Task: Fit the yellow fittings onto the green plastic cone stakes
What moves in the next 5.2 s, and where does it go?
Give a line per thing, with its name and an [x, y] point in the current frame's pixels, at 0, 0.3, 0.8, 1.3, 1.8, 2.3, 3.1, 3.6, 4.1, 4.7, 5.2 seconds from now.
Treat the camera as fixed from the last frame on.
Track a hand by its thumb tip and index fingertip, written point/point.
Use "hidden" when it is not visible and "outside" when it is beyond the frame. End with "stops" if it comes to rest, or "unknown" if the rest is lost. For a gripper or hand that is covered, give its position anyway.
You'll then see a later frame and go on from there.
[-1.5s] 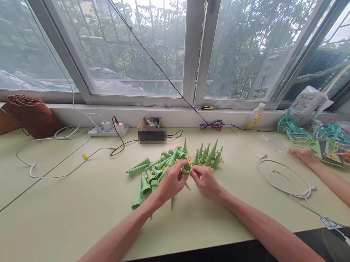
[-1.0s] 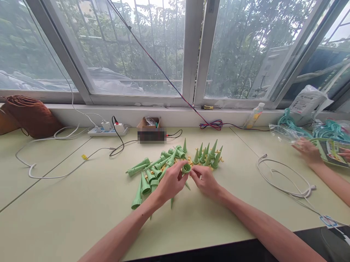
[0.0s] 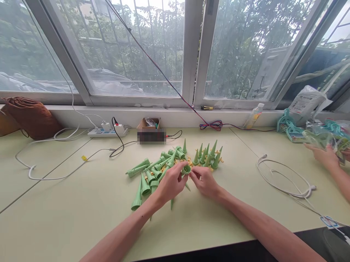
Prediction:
green plastic cone stake: [186, 171] [187, 171] [186, 171] [185, 171] [185, 170] [184, 170] [184, 168] [186, 166] [186, 169] [185, 165] [185, 164]
left hand: [185, 174]/[190, 166] [186, 174]/[189, 166] [186, 174]/[189, 167] [188, 173]/[189, 167] [190, 172]/[188, 166] [189, 172]/[188, 165] [189, 169]/[188, 166] [183, 160]/[185, 165] [185, 161]/[187, 164] [189, 168]/[187, 162] [189, 169]/[182, 154]
right hand: [191, 172]/[197, 180] [190, 172]/[197, 181] [190, 171]/[196, 180] [190, 171]/[193, 179] [190, 170]/[191, 179] [190, 171]/[192, 180] [192, 168]/[193, 176] [194, 167]/[193, 174] [192, 167]/[194, 176] [192, 168]/[196, 178] [192, 168]/[197, 177]

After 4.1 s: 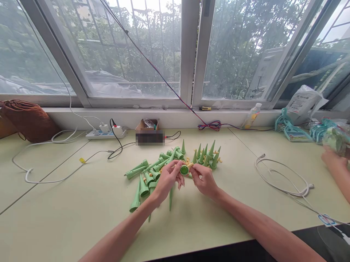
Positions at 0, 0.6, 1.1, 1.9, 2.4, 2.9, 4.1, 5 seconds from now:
left hand: [183, 162]/[186, 165] [187, 169]/[186, 163] [187, 170]/[181, 155] [189, 171]/[185, 162] [190, 174]/[188, 168] [189, 174]/[187, 168] [189, 174]/[185, 172] [189, 173]/[185, 171]

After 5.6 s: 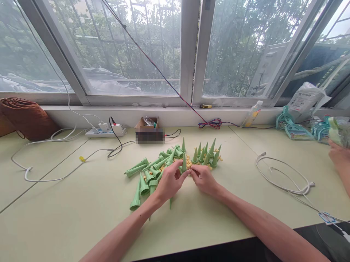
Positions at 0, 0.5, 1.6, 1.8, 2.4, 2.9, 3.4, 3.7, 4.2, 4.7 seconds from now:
left hand: [189, 171]/[184, 171] [187, 170]/[190, 168] [184, 162]/[184, 163] [186, 162]/[185, 165] [186, 162]/[187, 164] [188, 167]/[184, 161] [189, 168]/[185, 161] [189, 169]/[185, 162] [185, 170]/[189, 163] [185, 167]/[183, 159]

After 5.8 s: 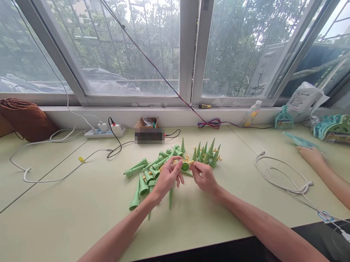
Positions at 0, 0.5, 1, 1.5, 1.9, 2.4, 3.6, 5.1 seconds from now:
left hand: [183, 161]/[184, 160] [188, 169]/[183, 155] [188, 169]/[185, 159] [188, 169]/[189, 166] [183, 163]/[182, 161] [177, 159]/[181, 168] [189, 170]/[184, 160] [188, 169]/[183, 160]

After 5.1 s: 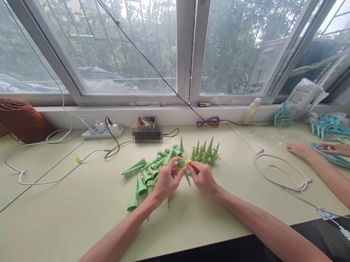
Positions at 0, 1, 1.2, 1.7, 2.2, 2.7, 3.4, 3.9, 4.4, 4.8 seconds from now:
green plastic cone stake: [184, 167] [183, 169] [183, 168] [183, 168] [183, 167] [183, 166] [185, 160] [181, 164] [179, 166] [181, 167]
left hand: [186, 168]/[182, 160] [187, 170]/[184, 161] [186, 169]/[184, 161] [187, 170]/[183, 161] [185, 171]/[184, 161] [182, 171]/[186, 161] [181, 165]/[180, 157] [181, 159]/[182, 165] [178, 158]/[184, 167] [180, 160]/[184, 164]

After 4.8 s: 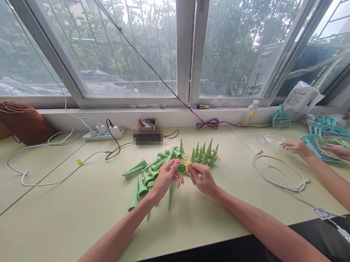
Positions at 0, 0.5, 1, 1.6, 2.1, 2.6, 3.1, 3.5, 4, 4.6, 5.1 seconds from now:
left hand: [180, 161]/[184, 165] [184, 171]/[185, 162] [175, 159]/[179, 163] [182, 162]/[182, 167] [184, 166]/[181, 161] [182, 164]/[178, 158] [178, 158]/[183, 176] [180, 161]/[185, 179] [181, 161]/[186, 175] [184, 168]/[180, 173] [183, 171]/[181, 173]

